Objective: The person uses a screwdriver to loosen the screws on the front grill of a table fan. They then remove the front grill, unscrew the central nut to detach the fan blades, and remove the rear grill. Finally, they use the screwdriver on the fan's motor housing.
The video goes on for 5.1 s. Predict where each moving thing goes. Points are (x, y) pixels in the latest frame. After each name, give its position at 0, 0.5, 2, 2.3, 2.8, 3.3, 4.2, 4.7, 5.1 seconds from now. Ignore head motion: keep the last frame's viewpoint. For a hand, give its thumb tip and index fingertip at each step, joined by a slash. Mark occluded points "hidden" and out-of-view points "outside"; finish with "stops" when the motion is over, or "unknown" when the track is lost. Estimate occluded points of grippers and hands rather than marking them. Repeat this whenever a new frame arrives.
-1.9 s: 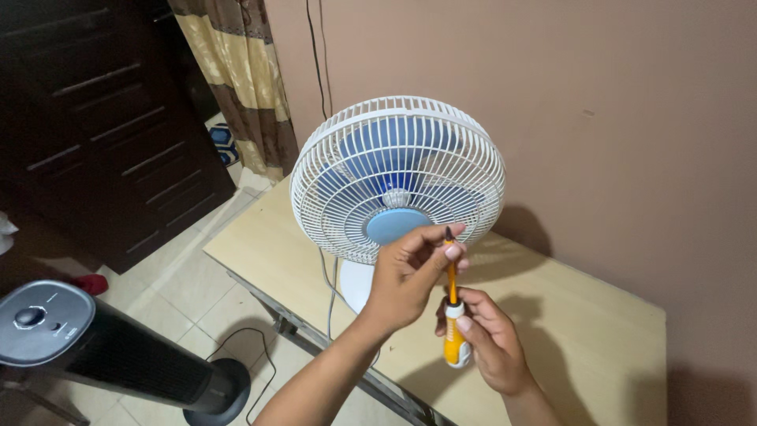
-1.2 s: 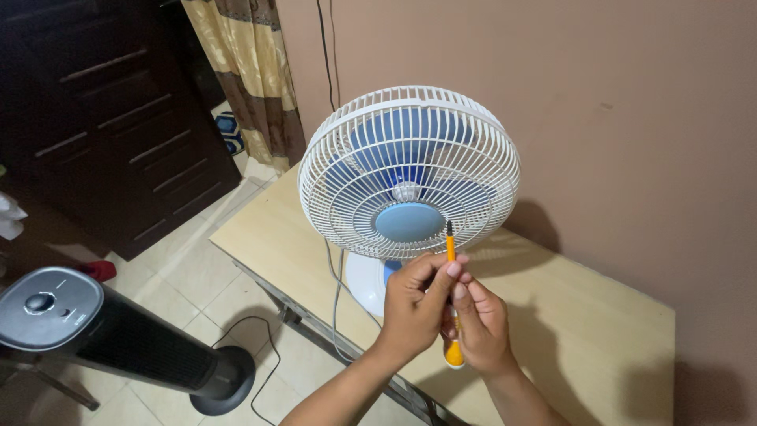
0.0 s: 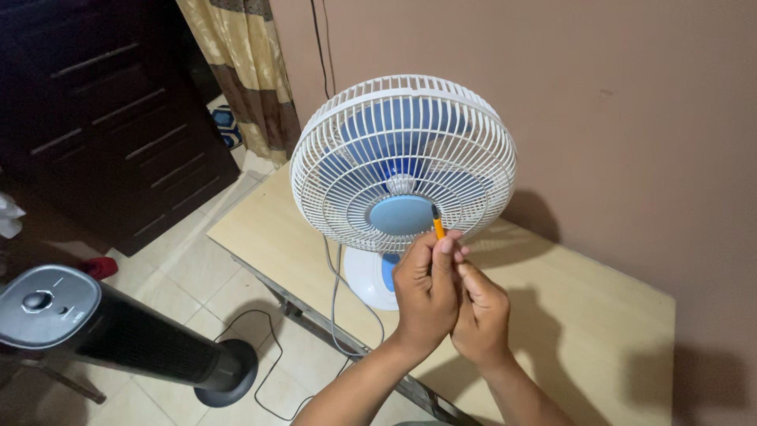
orange and white screwdriver: (441, 237) (446, 287) (466, 295) (456, 293) (443, 273) (433, 282) (463, 175) (455, 149) (450, 151)
left hand: (447, 242)/(458, 237) (429, 221)/(438, 197) (421, 296)/(427, 286) (422, 294)/(421, 287) (409, 270)/(397, 264) (415, 268)/(401, 271) (398, 186)/(368, 126) (393, 179)/(374, 126) (398, 178)/(379, 114)
right hand: (452, 275)/(449, 251) (447, 289)/(435, 269) (469, 315)/(457, 277) (457, 311)/(450, 278) (442, 291)/(442, 258) (430, 294)/(431, 270) (474, 203)/(477, 170) (456, 191)/(449, 157) (457, 180)/(447, 156)

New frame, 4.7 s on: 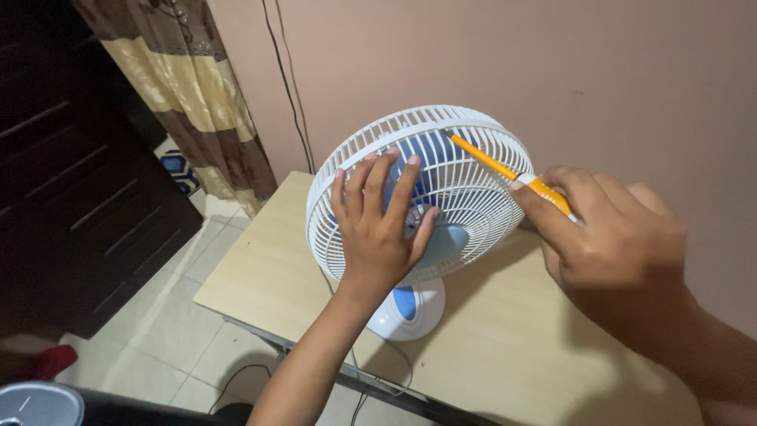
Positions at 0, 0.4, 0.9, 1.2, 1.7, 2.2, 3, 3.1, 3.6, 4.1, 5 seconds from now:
orange and white screwdriver: (522, 180) (515, 182) (502, 175) (521, 133) (530, 109) (538, 147) (570, 241) (570, 240) (575, 218) (609, 166) (525, 286)
white front fan grill with blue center: (433, 231) (443, 234) (437, 234) (439, 239) (433, 244) (430, 248) (428, 243) (430, 243) (430, 247) (420, 245) (408, 247)
white table fan body with rear grill: (419, 204) (425, 207) (421, 208) (421, 215) (416, 217) (413, 218) (412, 213) stops
left hand: (433, 212)/(414, 162) (440, 210)/(415, 148) (441, 210)/(408, 157) (437, 219)/(412, 163) (438, 217)/(429, 156) (449, 188)/(424, 166) (447, 184)/(431, 168) (448, 186)/(431, 172) (447, 187)/(433, 174) (439, 197)/(423, 174) (427, 192)/(418, 176)
right hand: (528, 223)/(520, 190) (529, 212)/(514, 188) (527, 223)/(507, 180) (579, 145)/(540, 130) (563, 114)/(537, 99) (572, 163)/(541, 138) (581, 274)/(575, 241) (577, 272)/(574, 241) (595, 254)/(576, 223) (660, 164)/(625, 176) (528, 310)/(526, 287)

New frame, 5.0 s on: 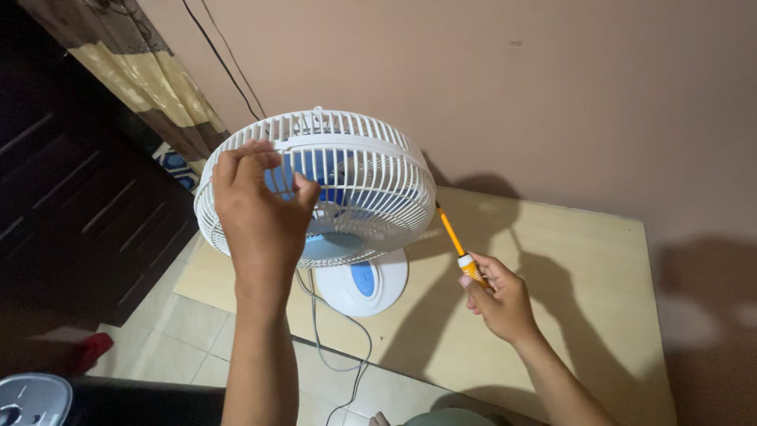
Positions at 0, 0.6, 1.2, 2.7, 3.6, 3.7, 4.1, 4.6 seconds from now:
orange and white screwdriver: (464, 258) (469, 239) (502, 232) (202, 291) (157, 267) (138, 260) (119, 248) (131, 288)
white front fan grill with blue center: (325, 231) (334, 233) (331, 233) (302, 243) (299, 248) (301, 248) (301, 246) (317, 241)
white table fan body with rear grill: (331, 194) (338, 197) (333, 196) (247, 227) (244, 229) (245, 227) (244, 226) (239, 225)
left hand: (297, 178)/(276, 164) (282, 181)/(265, 166) (291, 176)/(273, 162) (216, 310)/(194, 278) (147, 291)/(166, 266) (128, 276)/(145, 253) (102, 259)/(132, 244) (128, 306)/(140, 273)
right hand: (465, 282)/(466, 259) (476, 259)/(474, 230) (497, 250)/(497, 225) (333, 209)/(308, 119) (348, 240)/(294, 145) (351, 240)/(296, 147) (350, 240)/(311, 156) (365, 236)/(338, 126)

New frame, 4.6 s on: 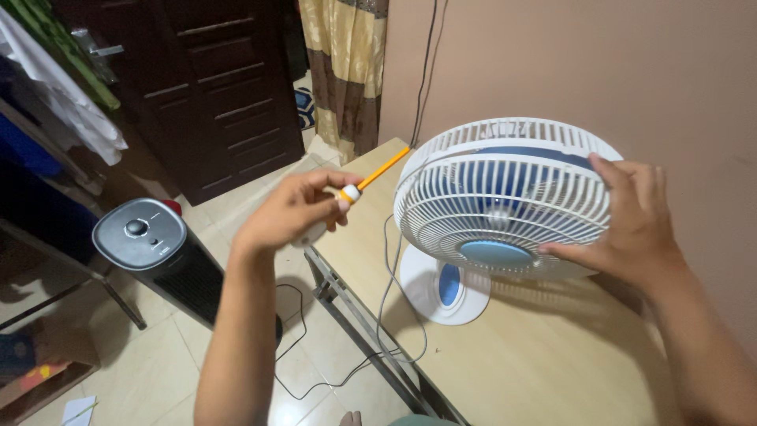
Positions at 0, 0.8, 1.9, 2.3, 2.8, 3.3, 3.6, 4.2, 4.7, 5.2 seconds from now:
orange and white screwdriver: (352, 192) (398, 271) (357, 255) (361, 276) (391, 303) (406, 294) (407, 295) (405, 290) (405, 285) (395, 258)
white front fan grill with blue center: (499, 237) (519, 235) (536, 246) (532, 245) (522, 232) (518, 234) (519, 233) (519, 232) (521, 234) (527, 237)
white table fan body with rear grill: (494, 199) (494, 199) (494, 199) (494, 199) (512, 192) stops
left hand: (345, 204)/(362, 184) (399, 283)/(398, 262) (355, 263)/(368, 251) (362, 284)/(369, 270) (393, 309)/(397, 299) (406, 296)/(413, 286) (407, 297)/(415, 287) (402, 294)/(412, 284) (399, 288)/(415, 278) (385, 272)/(392, 255)
right hand: (546, 256)/(596, 158) (576, 243)/(596, 165) (597, 265)/(629, 196) (598, 256)/(616, 187) (582, 224)/(603, 145) (574, 229)/(604, 150) (576, 228)/(606, 150) (573, 228)/(602, 149) (572, 230)/(601, 151) (585, 241)/(610, 163)

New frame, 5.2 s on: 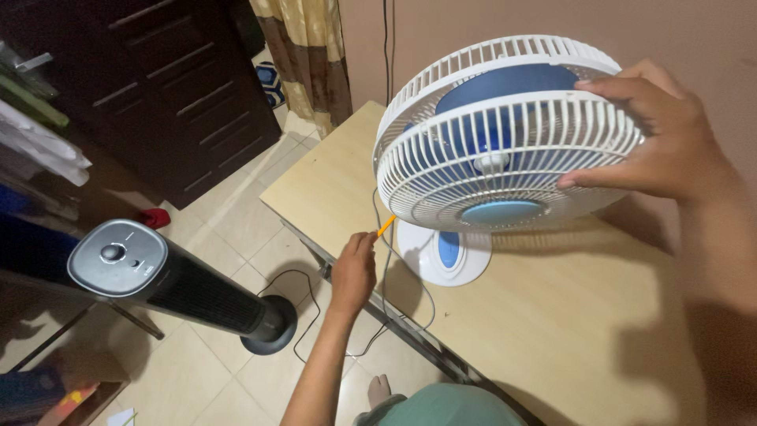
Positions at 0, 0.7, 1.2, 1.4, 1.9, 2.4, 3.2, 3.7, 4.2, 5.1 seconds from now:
orange and white screwdriver: (378, 234) (450, 278) (460, 266) (461, 264) (463, 250) (459, 240) (459, 303) (494, 320) (495, 327) (540, 298)
white front fan grill with blue center: (504, 192) (500, 189) (500, 189) (499, 188) (509, 192) (522, 256) (622, 294) (661, 299) stops
left hand: (372, 251)/(375, 233) (446, 281)/(451, 272) (446, 268)/(457, 261) (447, 269)/(459, 259) (450, 264)/(452, 246) (452, 272)/(458, 256) (435, 313)/(440, 300) (456, 323)/(460, 308) (467, 326)/(466, 314) (474, 273)/(451, 247)
right hand: (566, 184)/(582, 93) (557, 177)/(579, 80) (554, 178)/(574, 81) (554, 180)/(575, 83) (572, 194)/(585, 102) (600, 283)/(599, 227) (602, 342)/(618, 331) (613, 345)/(621, 347) (613, 350)/(625, 352) (522, 317)/(527, 305)

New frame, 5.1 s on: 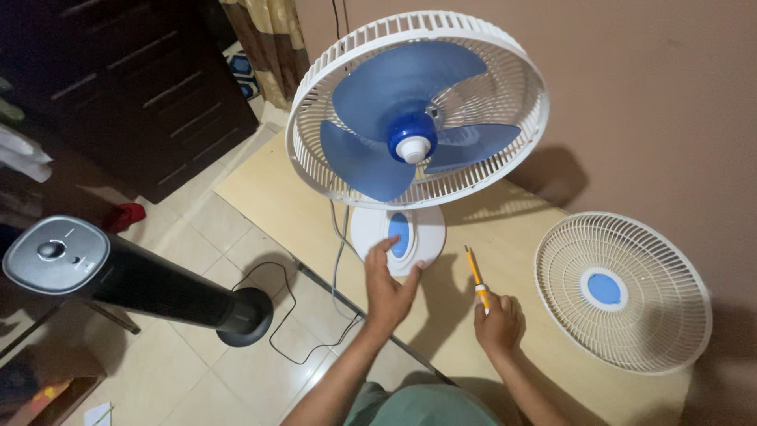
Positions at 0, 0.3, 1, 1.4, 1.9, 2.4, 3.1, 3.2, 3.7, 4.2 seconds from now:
orange and white screwdriver: (480, 288) (480, 288) (406, 229) (406, 229) (406, 229) (406, 229) hidden hidden hidden hidden
left hand: (417, 264)/(394, 238) (382, 239)/(360, 210) (429, 181)/(408, 132) (431, 172)/(414, 128) (426, 164)/(410, 130) (428, 164)/(413, 134) (417, 177)/(394, 140) (421, 182)/(396, 140) (416, 192)/(400, 144) (417, 195)/(396, 144)
right hand: (480, 306)/(486, 294) (482, 305)/(491, 296) (442, 152)/(431, 176) (427, 157)/(427, 181) (415, 165)/(436, 175) (424, 162)/(439, 176) (432, 173)/(433, 179) (421, 182)/(450, 160) (419, 169)/(433, 153) (422, 165)/(441, 162)

